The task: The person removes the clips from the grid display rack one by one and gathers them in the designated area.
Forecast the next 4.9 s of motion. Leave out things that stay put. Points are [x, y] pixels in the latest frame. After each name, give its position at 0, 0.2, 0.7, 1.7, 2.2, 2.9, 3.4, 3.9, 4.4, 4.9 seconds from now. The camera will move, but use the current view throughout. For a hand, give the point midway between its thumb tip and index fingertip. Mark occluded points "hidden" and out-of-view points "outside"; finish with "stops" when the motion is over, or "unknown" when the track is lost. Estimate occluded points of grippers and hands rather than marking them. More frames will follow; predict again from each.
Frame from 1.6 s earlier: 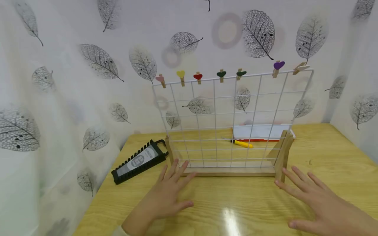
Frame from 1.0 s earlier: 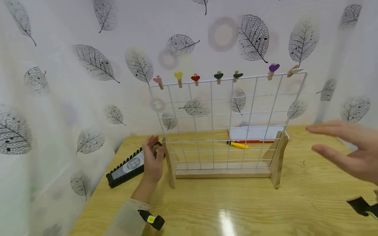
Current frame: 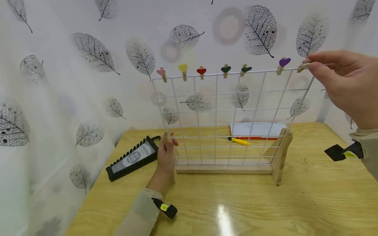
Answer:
white heart wooden clip: [304, 66] [304, 66] [304, 66] [313, 62] [321, 76] [307, 117] [292, 144] [275, 173] [270, 195] [268, 198]
right hand: [311, 59] [310, 60] [310, 59] [318, 55] [326, 69] [310, 113] [293, 141] [275, 169] [266, 193] [265, 195]

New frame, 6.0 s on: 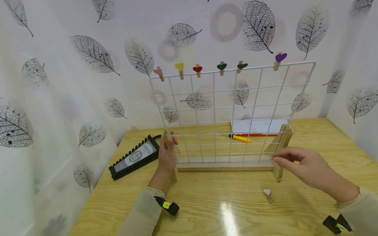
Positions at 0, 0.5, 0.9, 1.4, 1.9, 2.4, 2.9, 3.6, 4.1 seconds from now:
purple heart wooden clip: [279, 60] [279, 60] [279, 60] [279, 60] [281, 59] [280, 63] [280, 64] [281, 65] [286, 65]
right hand: [274, 159] [292, 119] [296, 81] [285, 52] [279, 57] [280, 64] [281, 64] [284, 66] [289, 65]

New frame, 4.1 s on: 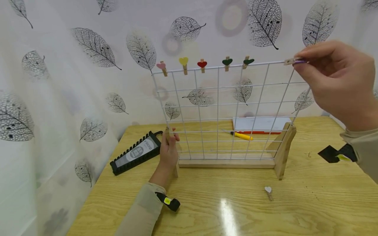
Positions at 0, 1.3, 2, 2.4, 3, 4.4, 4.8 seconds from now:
purple heart wooden clip: [294, 62] [260, 162] [254, 191] stops
right hand: [298, 62] [259, 162] [251, 191] [251, 193] [250, 189] [264, 65] [248, 58]

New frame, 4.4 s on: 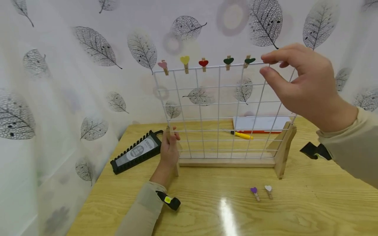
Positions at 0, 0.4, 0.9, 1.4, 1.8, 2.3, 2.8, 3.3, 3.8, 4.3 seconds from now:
green heart wooden clip: [249, 61] [249, 61] [249, 61] [251, 59] [248, 87] [239, 155] [237, 187] [239, 191] stops
right hand: [265, 64] [249, 57] [248, 58] [253, 56] [249, 87] [238, 154] [236, 188] [236, 190] [237, 192] [235, 159]

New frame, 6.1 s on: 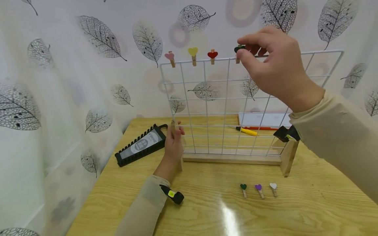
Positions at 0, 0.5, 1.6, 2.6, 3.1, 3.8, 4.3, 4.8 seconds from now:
green heart wooden clip: [239, 52] [239, 56] [243, 60] [231, 164] [227, 183] [229, 190] stops
right hand: [239, 46] [239, 52] [247, 56] [230, 162] [226, 183] [227, 187] [221, 160] [228, 113]

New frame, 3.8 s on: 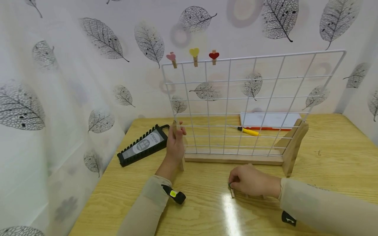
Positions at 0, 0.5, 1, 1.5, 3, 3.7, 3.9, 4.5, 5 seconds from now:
red heart wooden clip: [214, 57] [214, 57] [214, 57] [214, 57] [214, 57] [213, 68] [214, 93] [220, 153] [218, 180]
right hand: [229, 187] [222, 160] [229, 113] [229, 63] [214, 53] [216, 66] [215, 92] [219, 154] [217, 182]

